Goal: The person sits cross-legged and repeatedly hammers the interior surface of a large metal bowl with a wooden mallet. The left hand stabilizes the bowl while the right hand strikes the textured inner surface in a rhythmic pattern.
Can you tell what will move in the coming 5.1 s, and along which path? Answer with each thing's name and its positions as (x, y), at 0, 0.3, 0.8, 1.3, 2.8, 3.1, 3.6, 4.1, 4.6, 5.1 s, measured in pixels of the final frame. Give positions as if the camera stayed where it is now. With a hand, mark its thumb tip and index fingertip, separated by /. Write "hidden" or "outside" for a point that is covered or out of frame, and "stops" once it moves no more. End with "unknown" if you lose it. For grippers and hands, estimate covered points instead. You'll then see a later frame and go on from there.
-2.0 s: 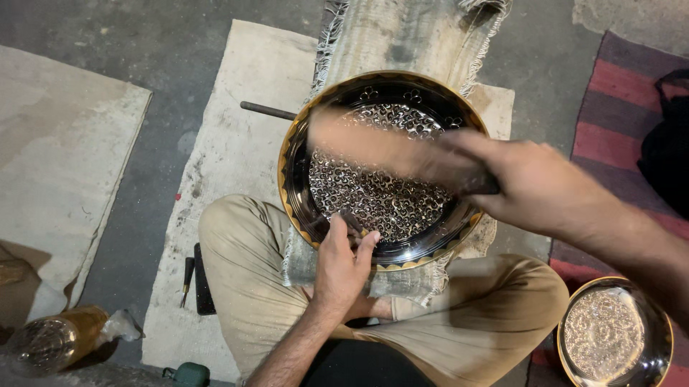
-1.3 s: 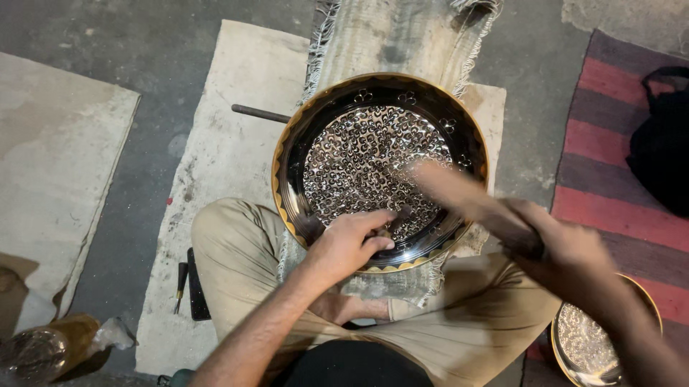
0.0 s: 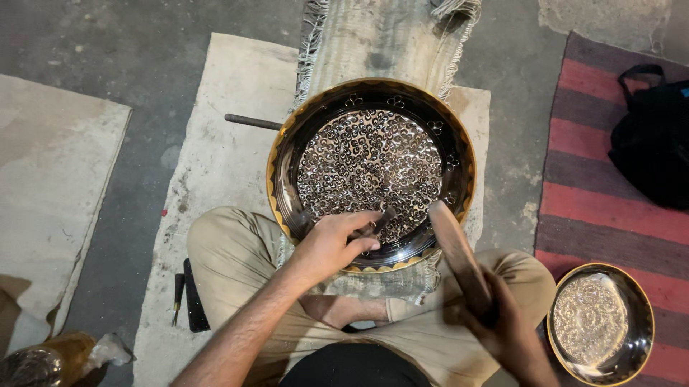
wooden mallet stick: (468, 274) (481, 214) (442, 189) (433, 183) (480, 268) (464, 302) (481, 254) (506, 191) (481, 226) (452, 215)
small metal chisel: (377, 224) (379, 222) (361, 217) (350, 227) (396, 242) (400, 259) (355, 207) (367, 218) (379, 228) (361, 223)
left hand: (378, 245)/(381, 215) (380, 241)/(381, 211) (367, 238)/(357, 215) (367, 241)/(350, 232) (390, 260)/(403, 235) (381, 267)/(407, 255) (355, 228)/(364, 200) (372, 241)/(370, 208) (379, 243)/(385, 213) (369, 236)/(357, 211)
right hand: (457, 310)/(484, 268) (464, 263)/(501, 218) (462, 221)/(442, 168) (482, 200)/(440, 159) (488, 305)/(502, 261) (465, 332)/(488, 304) (445, 287)/(469, 270) (468, 224)/(495, 212) (460, 266)/(488, 242) (490, 241)/(467, 193)

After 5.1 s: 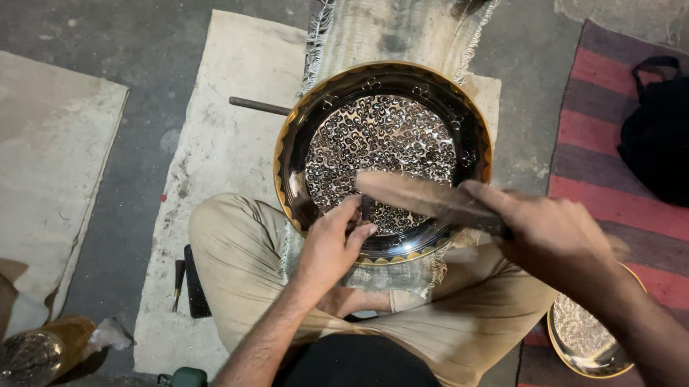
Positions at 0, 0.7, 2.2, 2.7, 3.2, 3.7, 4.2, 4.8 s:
wooden mallet stick: (458, 206) (473, 220) (486, 300) (469, 204) (447, 172) (446, 173) (417, 151) (451, 164)
small metal chisel: (365, 213) (384, 214) (400, 241) (371, 206) (349, 213) (355, 212) (347, 212) (345, 219)
left hand: (373, 226)/(361, 200) (385, 233)/(390, 204) (381, 252)/(405, 238) (371, 226)/(370, 198) (365, 224)/(351, 212) (368, 226)/(356, 202) (364, 225)/(347, 211) (368, 227)/(346, 223)
right hand: (495, 234)/(475, 185) (488, 252)/(497, 211) (445, 313)/(470, 299) (480, 242)/(493, 192) (482, 191)/(459, 147) (487, 204)/(455, 152) (448, 183)/(423, 139) (477, 170)/(438, 135)

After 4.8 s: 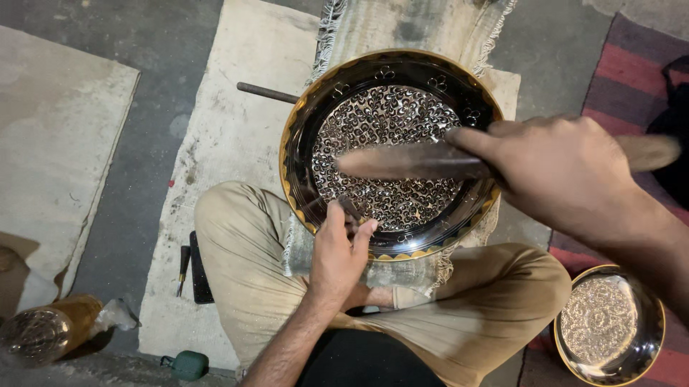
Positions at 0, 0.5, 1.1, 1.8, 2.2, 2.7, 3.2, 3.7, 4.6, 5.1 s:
wooden mallet stick: (463, 161) (463, 173) (521, 243) (500, 303) (486, 254) (499, 204) (480, 206) (469, 159) (463, 145) (475, 180)
small metal chisel: (351, 213) (363, 208) (407, 225) (411, 226) (393, 210) (397, 210) (386, 208) (366, 205) (359, 209) (371, 206)
left hand: (374, 222)/(352, 216) (378, 224)/(362, 206) (400, 243)/(416, 214) (404, 242)/(426, 216) (388, 231)/(395, 201) (391, 228)/(397, 199) (382, 229)/(382, 197) (372, 227)/(358, 197) (373, 224)/(357, 205) (380, 226)/(368, 196)
right hand: (491, 168)/(451, 130) (503, 196)/(462, 142) (507, 288)/(527, 259) (469, 330)/(504, 314) (473, 290)/(490, 262) (494, 243)/(510, 210) (500, 239)/(498, 201) (496, 204)/(491, 168) (476, 190)/(474, 136) (492, 216)/(490, 167)

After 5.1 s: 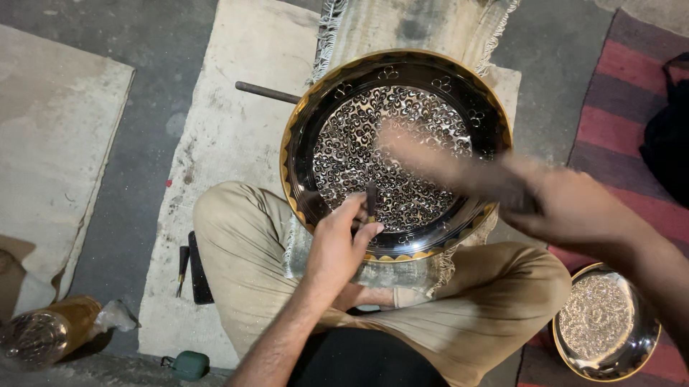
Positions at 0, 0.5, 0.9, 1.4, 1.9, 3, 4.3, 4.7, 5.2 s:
wooden mallet stick: (476, 178) (517, 237) (509, 292) (494, 283) (550, 164) (474, 214) (493, 265) (460, 294) (466, 309)
small metal chisel: (371, 205) (403, 219) (406, 244) (393, 192) (367, 197) (386, 203) (403, 225) (405, 241) (403, 231)
left hand: (381, 225)/(369, 195) (394, 238)/(404, 210) (392, 256)/(417, 237) (385, 218)/(395, 184) (370, 226)/(369, 192) (382, 223)/(382, 194) (389, 241)/(410, 218) (383, 249)/(412, 238) (385, 247)/(411, 226)
right hand: (493, 215)/(491, 166) (506, 278)/(522, 242) (471, 316)/(490, 306) (458, 310)/(481, 299) (493, 203)/(530, 192) (486, 242)/(492, 200) (482, 299)/(499, 269) (454, 321)/(479, 298) (448, 324)/(482, 305)

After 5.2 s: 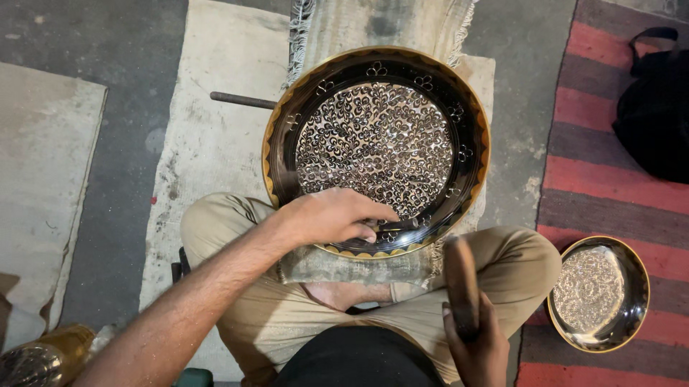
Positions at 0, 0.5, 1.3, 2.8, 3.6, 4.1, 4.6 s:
wooden mallet stick: (463, 296) (480, 277) (418, 160) (405, 140) (442, 164) (490, 188) (502, 269)
small metal chisel: (394, 226) (395, 223) (331, 203) (335, 205) (339, 214) (388, 208) (403, 231)
left hand: (378, 243)/(402, 220) (376, 236)/(398, 218) (349, 216)/(329, 209) (356, 219)/(336, 207) (363, 220)/(338, 218) (385, 229)/(390, 199) (384, 245)/(410, 227)
right hand: (447, 313)/(478, 290) (447, 291)/(468, 276) (451, 193)/(427, 136) (427, 173)/(408, 123) (478, 170)/(436, 142) (481, 224)/(507, 202) (474, 297)/(494, 277)

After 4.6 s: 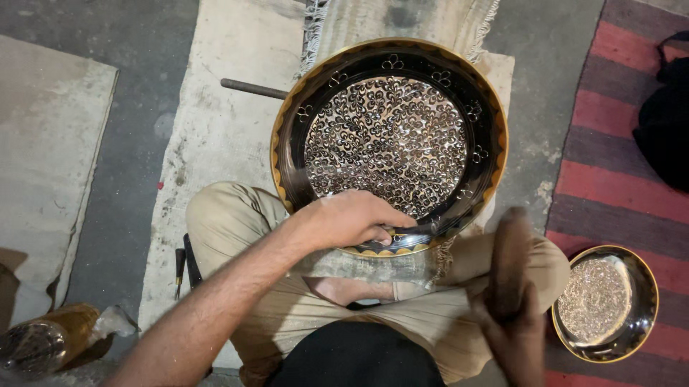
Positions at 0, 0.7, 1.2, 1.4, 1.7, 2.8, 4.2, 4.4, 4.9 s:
wooden mallet stick: (508, 273) (467, 261) (500, 220) (465, 216) (475, 197) (441, 160) (479, 274) (476, 292) (497, 215)
small metal chisel: (409, 230) (393, 203) (393, 206) (385, 202) (381, 199) (355, 199) (401, 233) (404, 242) (344, 196)
left hand: (388, 243)/(417, 226) (382, 225)/(395, 195) (380, 225)/(393, 199) (379, 222)/(389, 191) (378, 219)/(380, 188) (368, 218)/(354, 201) (383, 249)/(408, 231) (381, 254)/(410, 240) (340, 220)/(348, 191)
right hand: (477, 300)/(499, 281) (461, 301)/(490, 262) (481, 263)/(506, 224) (484, 251)/(497, 209) (490, 228)/(499, 186) (484, 189)/(462, 142) (469, 308)/(488, 277) (456, 310)/(481, 287) (444, 249)/(478, 235)

